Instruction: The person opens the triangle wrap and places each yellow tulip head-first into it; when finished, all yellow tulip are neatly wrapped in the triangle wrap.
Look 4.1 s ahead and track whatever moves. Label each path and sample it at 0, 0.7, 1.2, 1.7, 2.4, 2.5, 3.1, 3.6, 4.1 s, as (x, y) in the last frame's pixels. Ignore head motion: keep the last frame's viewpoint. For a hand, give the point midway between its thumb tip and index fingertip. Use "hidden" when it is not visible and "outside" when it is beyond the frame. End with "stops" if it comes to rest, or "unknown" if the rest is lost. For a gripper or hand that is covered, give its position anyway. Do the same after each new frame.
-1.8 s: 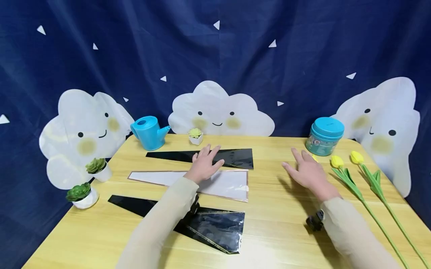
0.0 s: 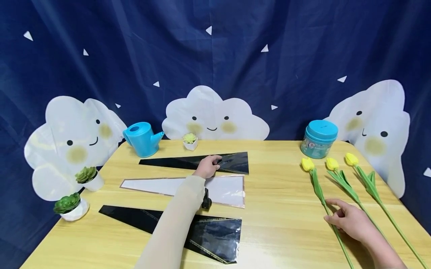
yellow tulip: (323, 201) (323, 201) (323, 201) (323, 201) (325, 201) (325, 201) (327, 200) (332, 180) (320, 164)
right hand: (325, 210) (325, 211) (325, 210) (325, 211) (327, 212) (327, 211) (330, 211) (332, 189) (315, 170)

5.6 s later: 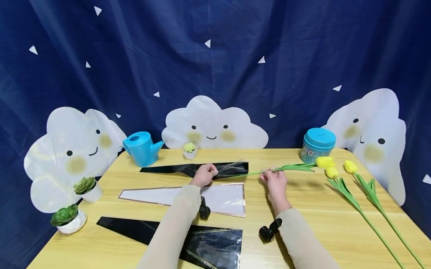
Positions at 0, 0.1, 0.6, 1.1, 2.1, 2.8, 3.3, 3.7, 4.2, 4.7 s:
yellow tulip: (275, 170) (272, 170) (275, 169) (296, 170) (266, 172) (257, 175) stops
right hand: (267, 172) (264, 172) (267, 171) (288, 169) (256, 172) (241, 183) (247, 180) (259, 172) (269, 167) (273, 175)

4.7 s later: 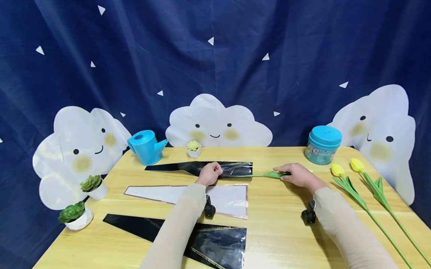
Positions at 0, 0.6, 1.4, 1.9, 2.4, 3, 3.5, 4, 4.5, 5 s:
yellow tulip: (260, 176) (259, 174) (240, 171) (232, 172) (231, 173) (230, 173) (229, 173) (223, 173) (218, 173) (216, 172)
left hand: (219, 172) (220, 172) (225, 171) stops
right hand: (277, 173) (281, 174) (267, 170) (257, 172) (258, 168) (269, 171) (269, 173) (262, 174) (258, 172) (256, 170)

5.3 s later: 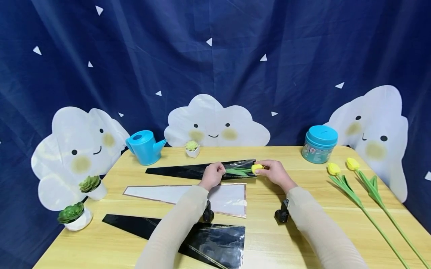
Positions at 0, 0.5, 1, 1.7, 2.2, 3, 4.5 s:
yellow tulip: (213, 172) (207, 170) (205, 171) (200, 170) stops
yellow tulip: (362, 206) (362, 206) (362, 206) (362, 206) (362, 206) (362, 208) (357, 214)
left hand: (223, 172) (230, 172) (230, 172) (225, 171) (222, 172) (214, 192) (214, 192)
right hand: (255, 168) (249, 170) (248, 171) (269, 168) (324, 181) (361, 208) (358, 214)

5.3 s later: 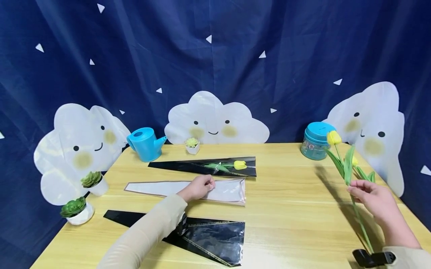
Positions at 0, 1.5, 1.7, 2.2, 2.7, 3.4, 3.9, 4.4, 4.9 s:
yellow tulip: hidden (285, 179) (278, 181) (262, 183) (254, 187) (250, 187) (250, 187) (251, 186) (254, 193)

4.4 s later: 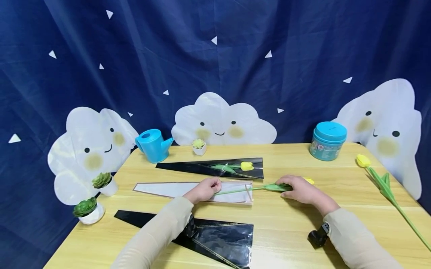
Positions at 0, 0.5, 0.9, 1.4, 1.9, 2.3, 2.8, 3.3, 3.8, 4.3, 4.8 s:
yellow tulip: (258, 188) (261, 194) (260, 196) (245, 195) (239, 195) (238, 195) (239, 195) (238, 194) (229, 193) (222, 192) (221, 193)
right hand: (278, 189) (279, 192) (274, 191) (260, 192) (256, 187) (264, 188) (265, 198) (265, 197) (255, 194) (253, 195) (262, 190)

